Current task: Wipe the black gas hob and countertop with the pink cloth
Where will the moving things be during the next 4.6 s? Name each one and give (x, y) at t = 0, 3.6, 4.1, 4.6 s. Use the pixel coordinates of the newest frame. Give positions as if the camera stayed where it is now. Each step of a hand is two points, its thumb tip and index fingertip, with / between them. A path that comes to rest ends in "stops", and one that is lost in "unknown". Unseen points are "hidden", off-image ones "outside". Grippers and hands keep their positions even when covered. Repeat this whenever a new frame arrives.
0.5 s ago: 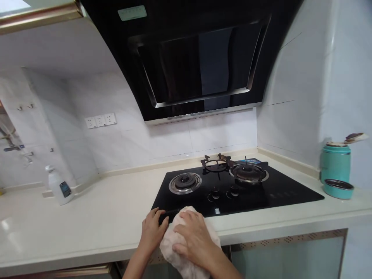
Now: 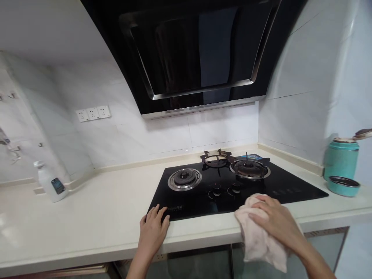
pink cloth: (264, 231) hidden (206, 224) (214, 227)
left hand: (164, 217)/(166, 208) (168, 223)/(168, 214) stops

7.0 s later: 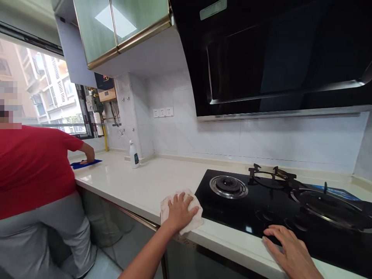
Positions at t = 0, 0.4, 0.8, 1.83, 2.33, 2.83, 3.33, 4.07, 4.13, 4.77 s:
pink cloth: (181, 212) (219, 231) (222, 236) (176, 188) (187, 184) (167, 210) (145, 194) (187, 180) (186, 181) (162, 203)
left hand: (197, 208)/(194, 198) (247, 242)/(240, 222) (246, 249)/(240, 228) (190, 184)/(186, 181) (200, 183)/(198, 180) (180, 209)/(182, 200) (161, 187)/(158, 185) (200, 178)/(198, 177) (199, 179)/(198, 178) (174, 202)/(176, 196)

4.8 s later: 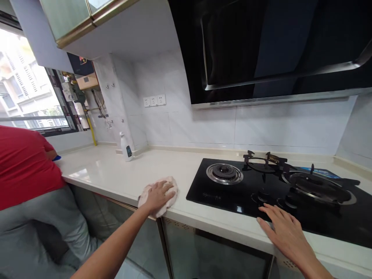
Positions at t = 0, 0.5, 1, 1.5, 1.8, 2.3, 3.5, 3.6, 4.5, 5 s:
pink cloth: (158, 195) (149, 201) (219, 229) (190, 217) (167, 210) (196, 220) (200, 192) (199, 192) (213, 210) (168, 199)
left hand: (171, 194)/(172, 187) (159, 195)/(158, 192) (241, 244)/(235, 224) (202, 227)/(199, 211) (174, 211)/(174, 202) (206, 224)/(206, 216) (212, 185)/(208, 182) (212, 185)/(209, 181) (230, 210)/(227, 198) (178, 191)/(178, 187)

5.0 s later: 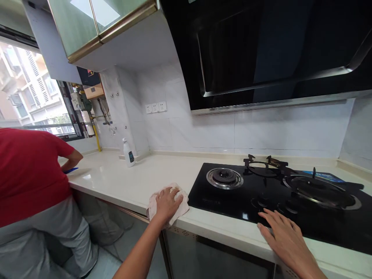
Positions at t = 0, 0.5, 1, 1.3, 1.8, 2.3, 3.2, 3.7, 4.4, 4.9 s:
pink cloth: (169, 204) (165, 202) (173, 192) (175, 192) (174, 194) (170, 208) (223, 232) (247, 239) (215, 228) (247, 239)
left hand: (179, 196)/(179, 192) (177, 194)/(176, 190) (186, 186)/(184, 183) (188, 187)/(187, 184) (187, 189)/(186, 186) (181, 204)/(181, 199) (250, 248)/(241, 228) (281, 274)/(269, 227) (197, 201)/(198, 196) (197, 201)/(198, 196)
right hand: (261, 225)/(258, 216) (262, 226)/(260, 217) (260, 225)/(260, 217) (260, 224)/(260, 217) (261, 225)/(260, 216) (261, 225)/(260, 216) (262, 225)/(260, 216) (272, 217)/(263, 212) (205, 234)/(202, 212) (247, 247)/(237, 224)

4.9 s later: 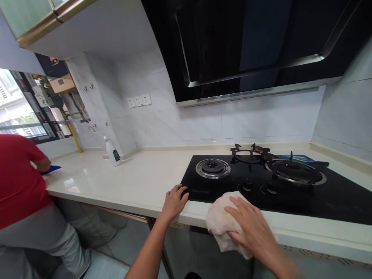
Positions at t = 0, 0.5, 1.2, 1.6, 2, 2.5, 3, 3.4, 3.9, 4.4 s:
pink cloth: (232, 222) (315, 240) (213, 213) (262, 219) (233, 215) (205, 203) (199, 185) (196, 193) (230, 207) (256, 221)
left hand: (186, 194)/(187, 188) (186, 193)/(187, 188) (186, 194)/(188, 189) (187, 194)/(188, 188) (187, 194)/(188, 188) (185, 194)/(188, 188) (187, 192)/(187, 184) (187, 191)/(182, 181) (189, 194)/(186, 187) (189, 195)/(186, 188)
right hand: (233, 230)/(224, 211) (311, 244)/(307, 220) (205, 207)/(201, 203) (258, 208)/(254, 200) (226, 210)/(224, 198) (196, 193)/(195, 186) (191, 178)/(191, 173) (185, 186)/(186, 180) (224, 197)/(221, 187) (252, 210)/(250, 198)

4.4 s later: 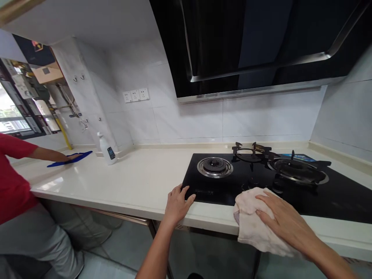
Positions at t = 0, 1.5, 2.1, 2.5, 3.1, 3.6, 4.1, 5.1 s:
pink cloth: (263, 221) (300, 216) (251, 223) (205, 210) (267, 224) (247, 222) (228, 220) (298, 229)
left hand: (192, 195)/(188, 187) (193, 195)/(189, 187) (193, 194)/(190, 188) (185, 193)/(188, 188) (188, 193)/(188, 187) stops
right hand: (258, 210)/(255, 198) (293, 197)/(287, 194) (245, 213)/(238, 203) (194, 202)/(191, 194) (263, 212)/(256, 203) unknown

